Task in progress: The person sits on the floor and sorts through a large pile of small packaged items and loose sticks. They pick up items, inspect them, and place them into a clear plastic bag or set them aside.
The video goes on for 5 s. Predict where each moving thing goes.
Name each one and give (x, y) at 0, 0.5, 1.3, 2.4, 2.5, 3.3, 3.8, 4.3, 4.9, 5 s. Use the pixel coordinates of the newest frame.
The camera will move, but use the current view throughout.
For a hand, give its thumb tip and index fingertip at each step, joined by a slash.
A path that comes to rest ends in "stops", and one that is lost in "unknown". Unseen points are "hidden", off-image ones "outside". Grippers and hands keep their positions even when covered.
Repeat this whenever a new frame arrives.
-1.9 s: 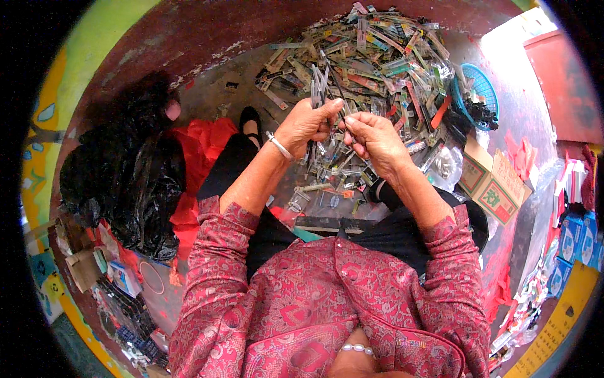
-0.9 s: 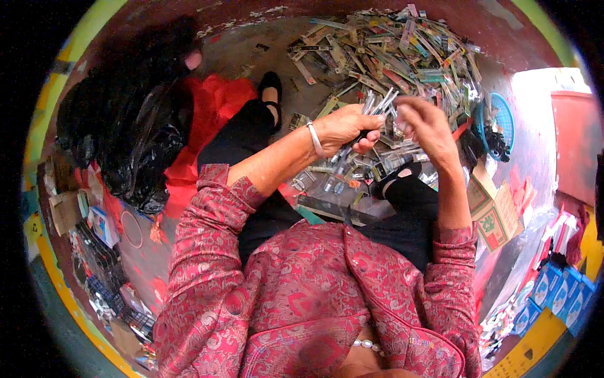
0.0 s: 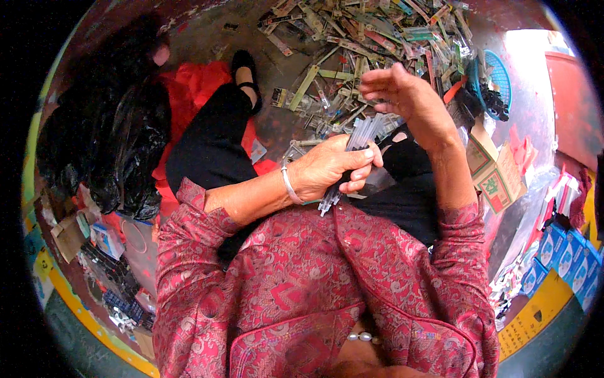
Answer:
bundle of pen refills: (347, 163) (343, 155) (341, 136) (343, 175) (341, 176) (213, 71) (238, 51) (260, 60) (233, 55) (226, 50)
single black pen refill: hidden (352, 126) (413, 60) hidden hidden hidden hidden hidden hidden hidden
single black pen refill: hidden hidden hidden hidden hidden hidden hidden (314, 37) (257, 59) (232, 48)
left hand: (376, 151)/(379, 164) (374, 141)/(375, 153) (360, 124)/(368, 136) (372, 157)/(377, 170) (373, 163)/(376, 176) (209, 39)/(216, 38) (231, 30)/(243, 27) (258, 36)/(272, 36) (237, 30)/(242, 39) (226, 28)/(232, 37)
right hand: (395, 63)/(367, 80) (364, 108)/(357, 111) (455, 50)/(447, 48) (357, 100)/(327, 112) (353, 109)/(324, 121) (329, 46)/(330, 45) (303, 56)/(302, 54) (322, 43)/(318, 42) (274, 60)/(269, 65) (283, 50)/(282, 53)

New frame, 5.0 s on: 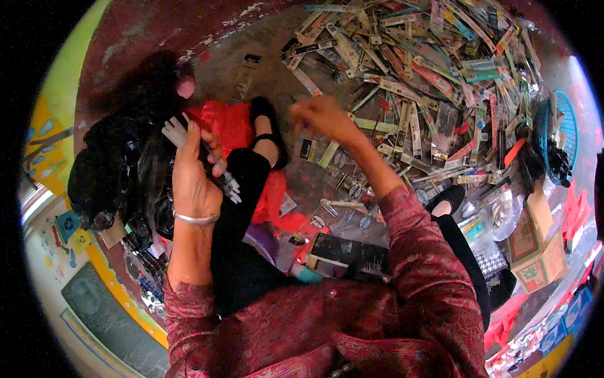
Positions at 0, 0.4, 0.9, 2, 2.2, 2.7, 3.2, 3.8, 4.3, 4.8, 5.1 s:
bundle of pen refills: (201, 159) (211, 179) (220, 186) (286, 188) (308, 185) (373, 199) (368, 209) (373, 214) (355, 212) stops
single black pen refill: (210, 153) (222, 179) (232, 185) (294, 184) hidden hidden hidden hidden hidden hidden hidden
clear plastic refill bag: hidden hidden hidden (435, 125) (423, 144) (414, 180) (401, 202) (408, 200) (451, 169) hidden hidden
left hand: (196, 125)/(207, 136) (210, 146)/(220, 169) (225, 154)/(233, 178) (297, 151)/(304, 165) (321, 144)/(329, 155) (397, 173)/(398, 183) (390, 196)/(386, 206) (397, 213)/(390, 220) (378, 203)/(381, 207) (376, 198)/(379, 203) (367, 197)/(371, 201)
right hand: (298, 111)/(299, 112) (327, 75)/(331, 67) (343, 79)/(348, 80) (450, 136)/(451, 137) (442, 159)/(433, 158) (427, 180)/(426, 188) (421, 200)/(412, 217) (421, 193)/(408, 197) (453, 165)/(447, 159) (439, 136)/(445, 142) (428, 140)/(441, 136)

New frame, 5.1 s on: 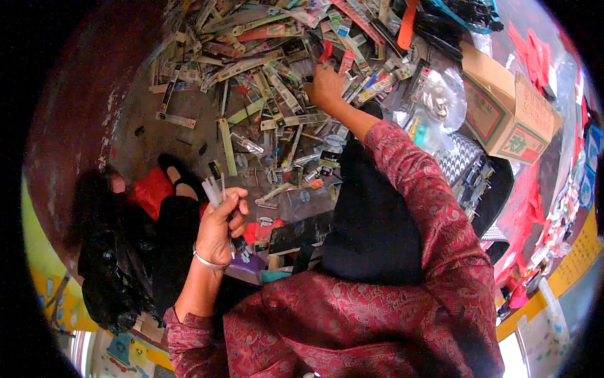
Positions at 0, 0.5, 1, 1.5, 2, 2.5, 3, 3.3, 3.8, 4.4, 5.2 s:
bundle of pen refills: (226, 215) (224, 216) (173, 235) (150, 242) (156, 243) (166, 235) (165, 238) (162, 239) (160, 238) (159, 237) (154, 245)
clear plastic refill bag: (316, 55) (330, 73) (399, 94) hidden hidden hidden hidden hidden hidden hidden hidden
left hand: (233, 194)/(243, 193) (231, 191)/(242, 192) (156, 203)/(166, 203) (142, 215)/(146, 210) (149, 219)/(157, 213) (161, 212)/(165, 208) (161, 216)/(167, 212) (158, 217)/(164, 213) (156, 218)/(163, 213) (156, 215)/(162, 210) (145, 223)/(151, 216)
right hand: (309, 85)/(320, 72) (351, 95)/(344, 83) (405, 103)/(410, 107) (263, 101)/(270, 93) (263, 106)/(253, 102) (276, 115)/(271, 114) (264, 102)/(262, 97) (251, 123)/(240, 123) (248, 117)/(240, 116) (244, 111)/(249, 103) (264, 129)/(261, 127)

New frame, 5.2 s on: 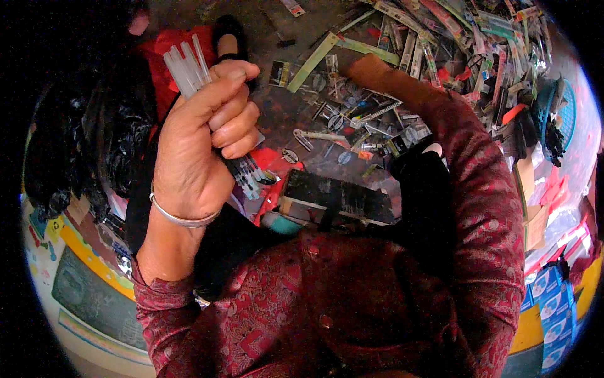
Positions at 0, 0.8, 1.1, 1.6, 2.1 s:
long pale green packet: (312, 62) (312, 62) (298, 51) (302, 46) (302, 46)
right hand: (358, 75)/(354, 70) (331, 64)/(336, 60) (319, 76)/(323, 70) (333, 76)/(335, 66) (365, 92)/(360, 86)

